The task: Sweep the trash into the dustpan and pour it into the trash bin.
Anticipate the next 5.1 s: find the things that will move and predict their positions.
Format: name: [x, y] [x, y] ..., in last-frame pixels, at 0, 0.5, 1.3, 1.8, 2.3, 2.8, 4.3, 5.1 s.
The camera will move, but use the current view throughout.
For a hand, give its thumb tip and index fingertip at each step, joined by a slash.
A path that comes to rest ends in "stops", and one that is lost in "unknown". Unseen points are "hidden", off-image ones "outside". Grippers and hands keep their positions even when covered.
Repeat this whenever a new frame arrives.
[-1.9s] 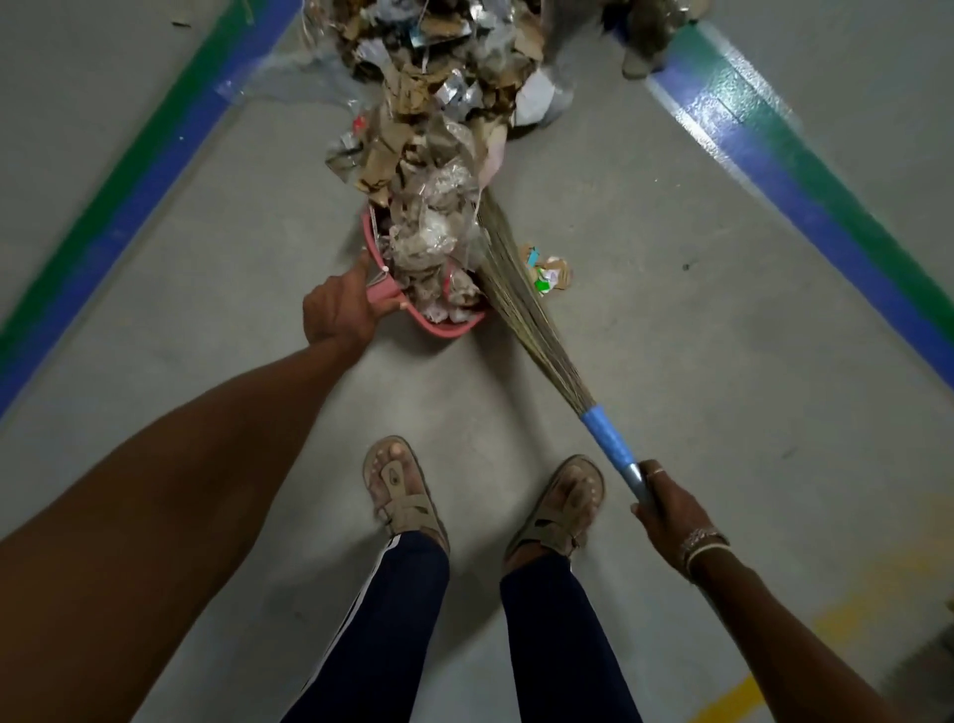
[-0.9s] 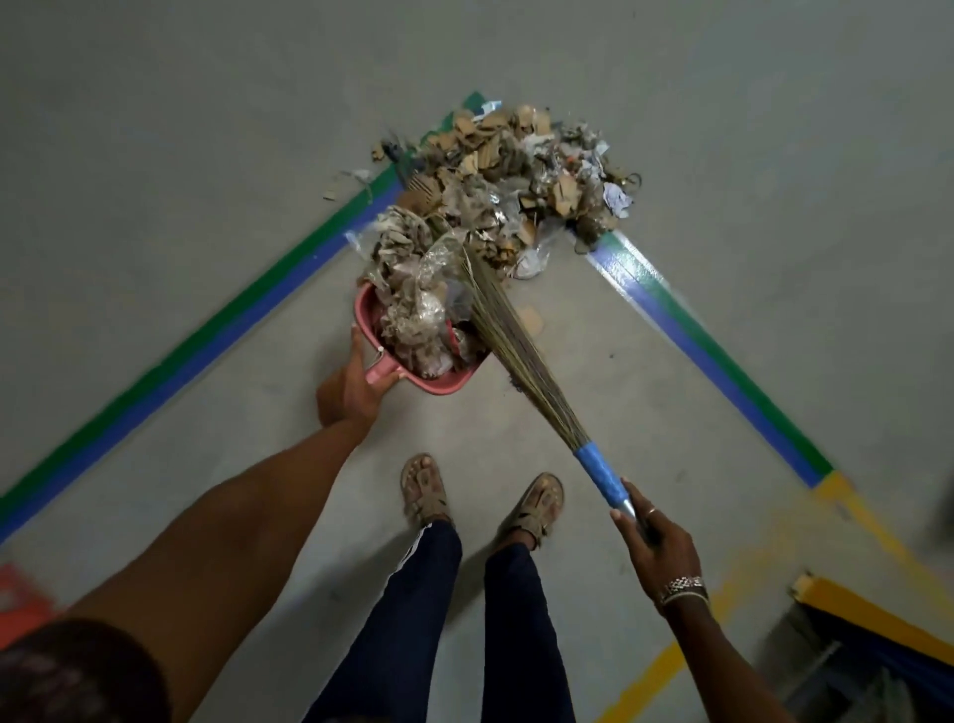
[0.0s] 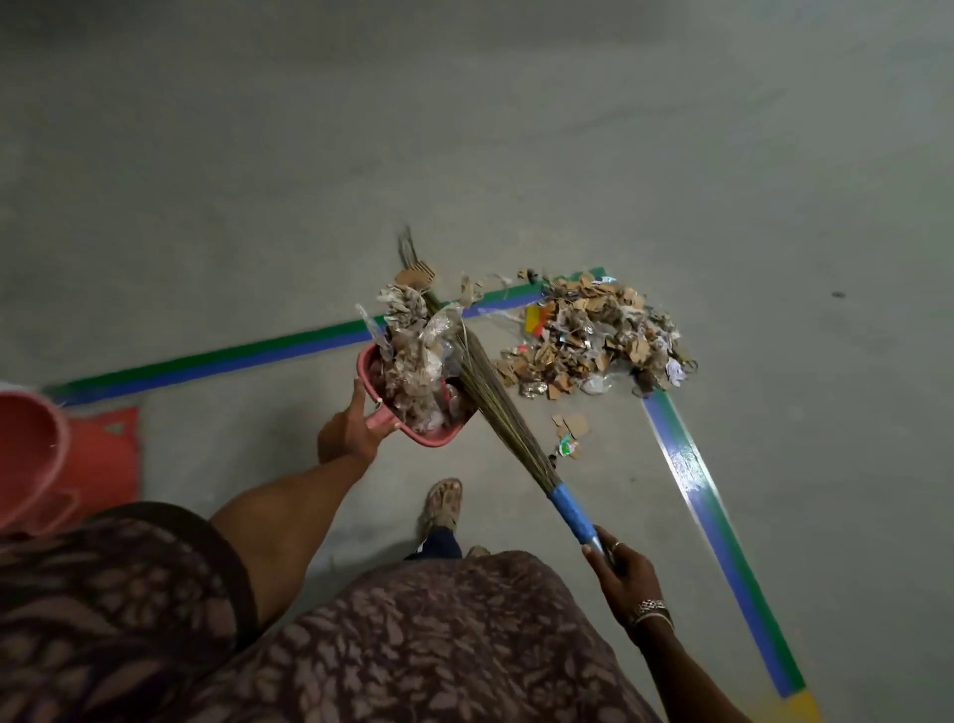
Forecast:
pink plastic dustpan: [417, 391] [279, 464] [2, 658] outside outside outside outside outside
grass broom with blue and metal handle: [546, 477] [459, 497] [245, 595] [88, 615] outside outside outside outside
clump of crumpled plastic and paper trash: [419, 358] [293, 393] [127, 512] outside outside outside outside outside
left hand: [400, 420]/[357, 380] [274, 507]/[201, 485] outside outside outside outside outside outside
right hand: [587, 550]/[592, 551] [516, 554]/[530, 558] [317, 633]/[320, 599] [175, 633]/[167, 603] [63, 551]/[61, 527] outside/[9, 488] outside outside

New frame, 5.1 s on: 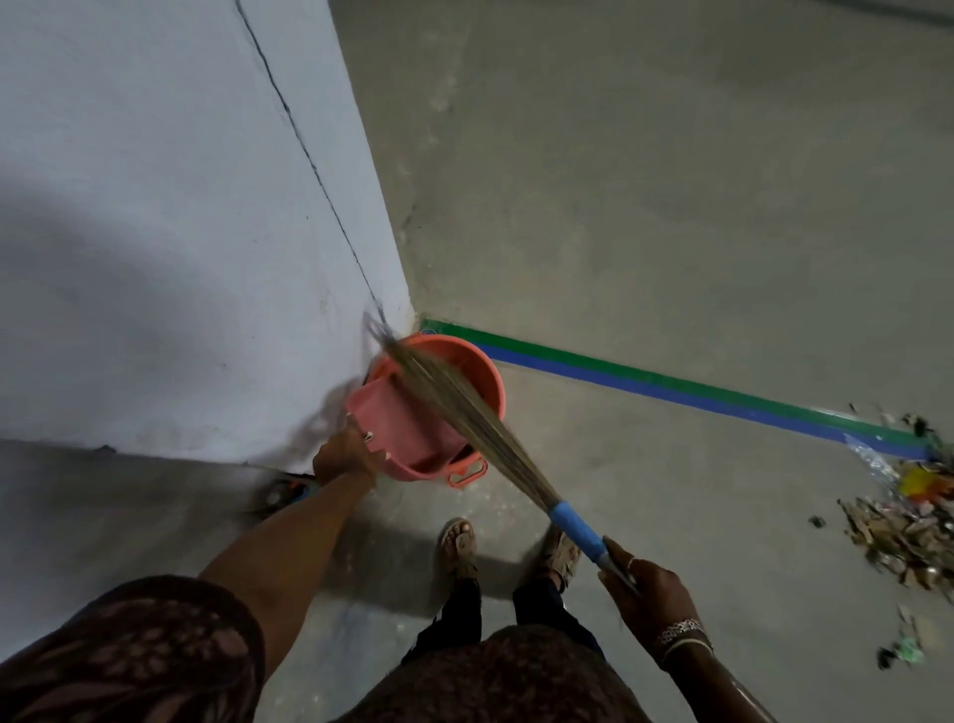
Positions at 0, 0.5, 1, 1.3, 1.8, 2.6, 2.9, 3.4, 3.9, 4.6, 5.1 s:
pink plastic dustpan: [405, 425] [444, 444] [574, 466] [679, 486] [858, 569] outside outside outside outside outside outside
grass broom with blue and metal handle: [547, 498] [606, 506] [704, 571] [796, 642] outside outside outside outside outside outside outside
pile of cardboard and paper scraps: [909, 522] [909, 522] [909, 522] [909, 522] [909, 522] [909, 522] [909, 522] [909, 522] [909, 522] outside outside
left hand: [385, 452]/[358, 429] [421, 470]/[390, 424] [538, 477]/[525, 422] [641, 498]/[630, 436] [824, 571]/[814, 503] outside outside outside outside outside outside
right hand: [604, 576]/[604, 539] [644, 593]/[654, 561] [702, 681]/[721, 649] outside/[794, 719] outside outside outside outside outside outside outside

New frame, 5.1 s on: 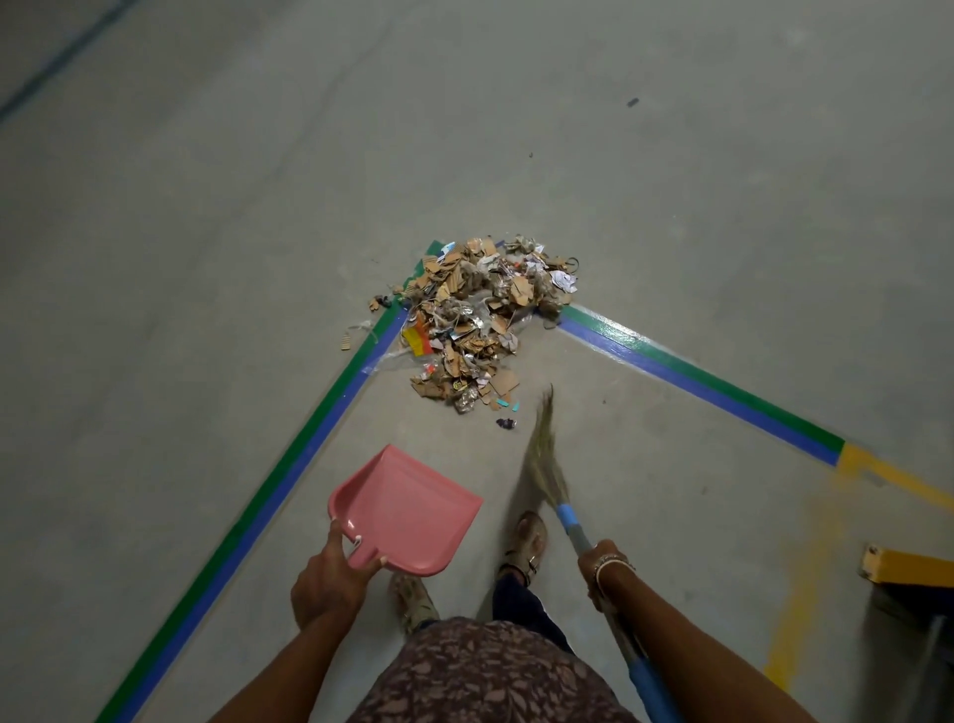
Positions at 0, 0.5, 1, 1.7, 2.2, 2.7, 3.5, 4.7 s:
pink plastic dustpan: [404, 510] [360, 504] [337, 456] [381, 408] [412, 401] [432, 389] [427, 395] [253, 435]
grass broom with blue and metal handle: [560, 501] [534, 426] [547, 394] [551, 388] [531, 439] [553, 450] [514, 468] [446, 419]
clump of cardboard scraps and wrappers: hidden hidden hidden hidden [459, 371] [443, 375] [426, 389] [245, 419]
left hand: [387, 552]/[335, 523] [341, 545]/[294, 523] [313, 490]/[282, 463] [368, 429]/[340, 410] [396, 417]/[375, 396] [417, 400]/[393, 380] [415, 407]/[391, 389] [250, 475]/[197, 476]
right hand: [586, 558]/[594, 563] [562, 509]/[564, 524] [580, 486]/[590, 487] [567, 463]/[573, 458] [543, 496]/[552, 492] [564, 502]/[573, 494] [555, 516]/[545, 491] [518, 421]/[522, 425]

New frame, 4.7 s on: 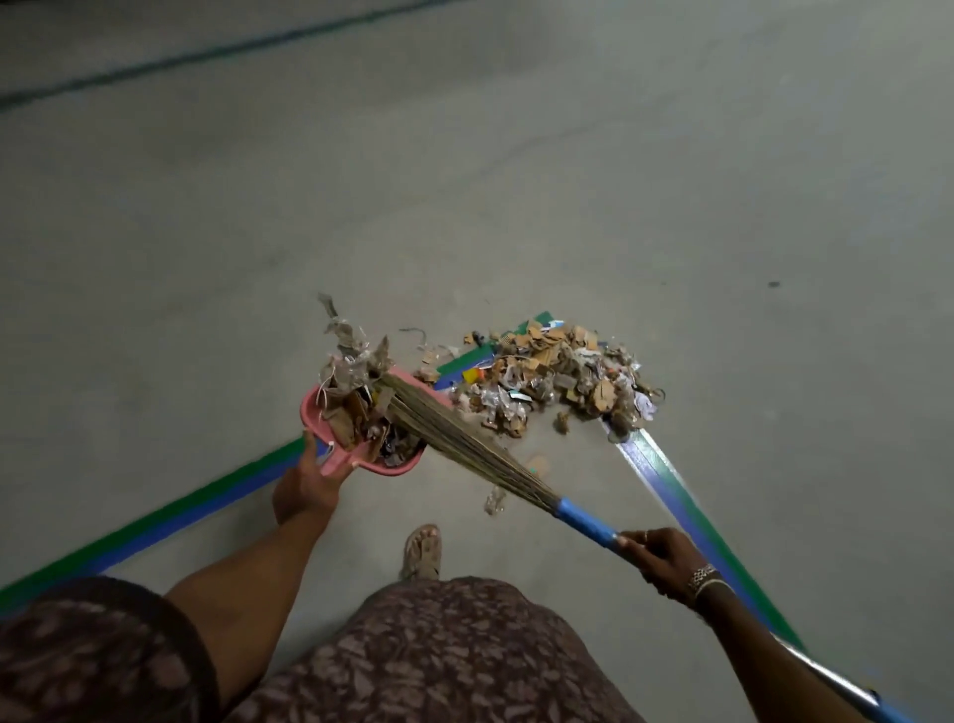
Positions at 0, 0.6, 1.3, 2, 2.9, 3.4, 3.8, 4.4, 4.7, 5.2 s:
pink plastic dustpan: [373, 422] [245, 615] outside outside outside outside outside outside outside outside
grass broom with blue and metal handle: [550, 502] [482, 560] [243, 721] outside outside outside outside outside outside outside
clump of cardboard scraps and wrappers: [362, 400] [217, 606] outside outside outside outside outside outside stops
left hand: [356, 456]/[311, 432] [249, 668]/[171, 674] outside outside outside unknown
right hand: [620, 543]/[617, 547] [559, 556]/[560, 557] [316, 687]/[339, 676] outside outside outside outside outside outside outside

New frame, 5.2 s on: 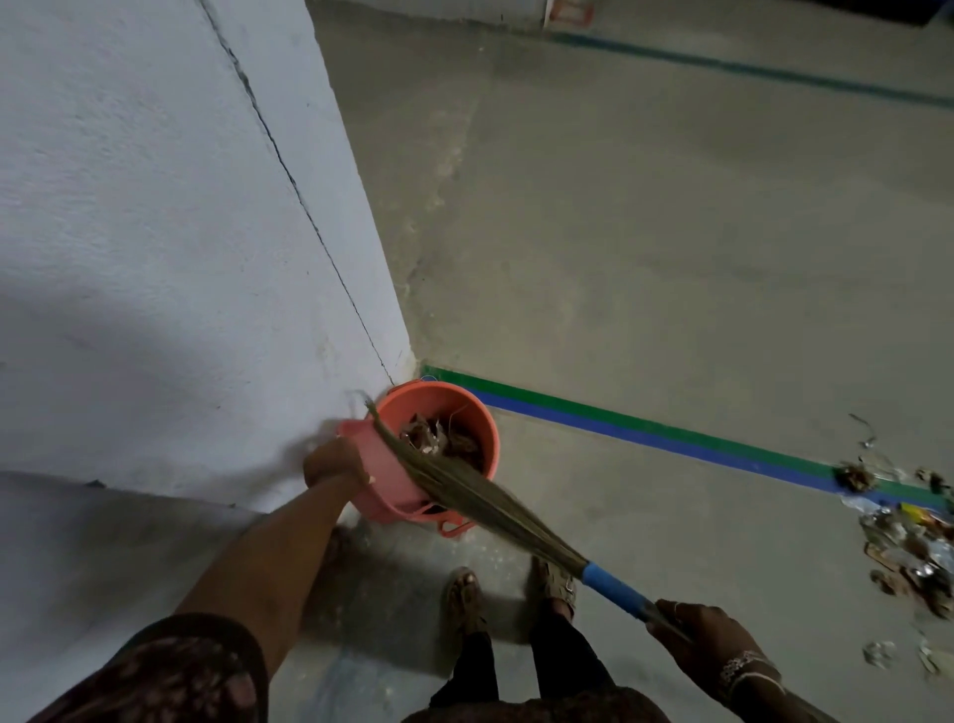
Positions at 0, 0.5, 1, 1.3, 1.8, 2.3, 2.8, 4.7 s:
pink plastic dustpan: [388, 474] [396, 467] [418, 464] [470, 448] [601, 453] [832, 484] outside hidden
grass broom with blue and metal handle: [575, 564] [572, 545] [621, 557] [670, 568] [767, 581] [938, 664] outside hidden
left hand: [364, 478]/[345, 468] [371, 472]/[348, 458] [397, 467]/[370, 450] [447, 459]/[426, 418] [572, 459]/[556, 422] [797, 484]/[781, 444] [942, 468]/[921, 428] unknown
right hand: [650, 621]/[651, 624] [646, 620]/[643, 623] [682, 633]/[679, 643] [716, 655]/[716, 669] [803, 691]/[808, 685] outside outside unknown

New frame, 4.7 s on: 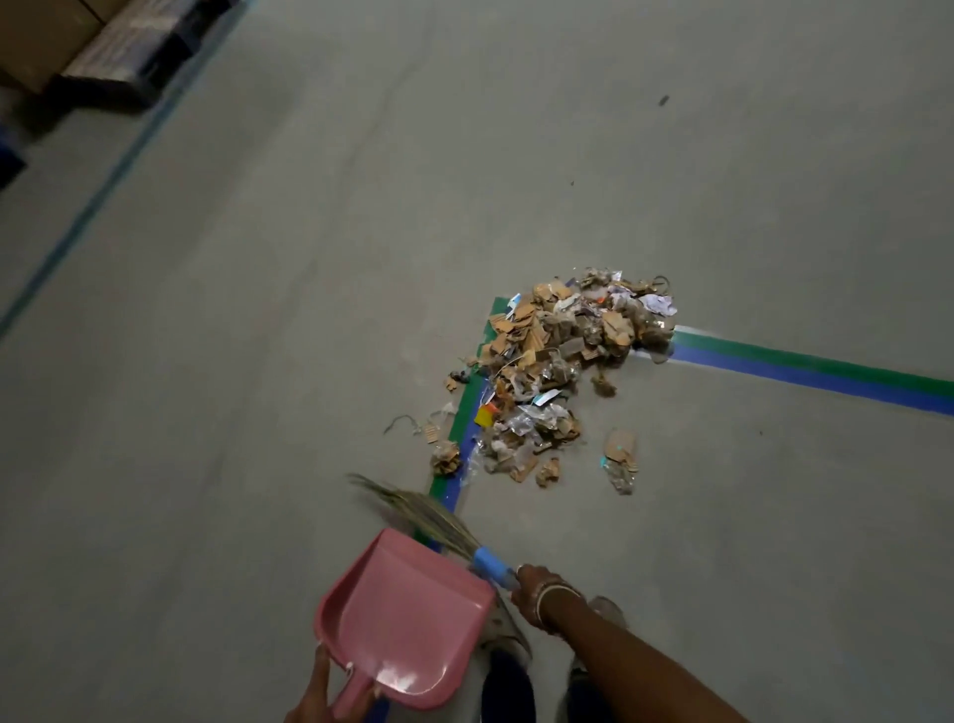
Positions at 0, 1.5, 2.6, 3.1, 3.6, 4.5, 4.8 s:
pink plastic dustpan: hidden hidden hidden hidden [491, 561] [509, 483] [508, 487]
grass broom with blue and metal handle: hidden hidden hidden hidden [718, 501] [644, 450] [619, 521]

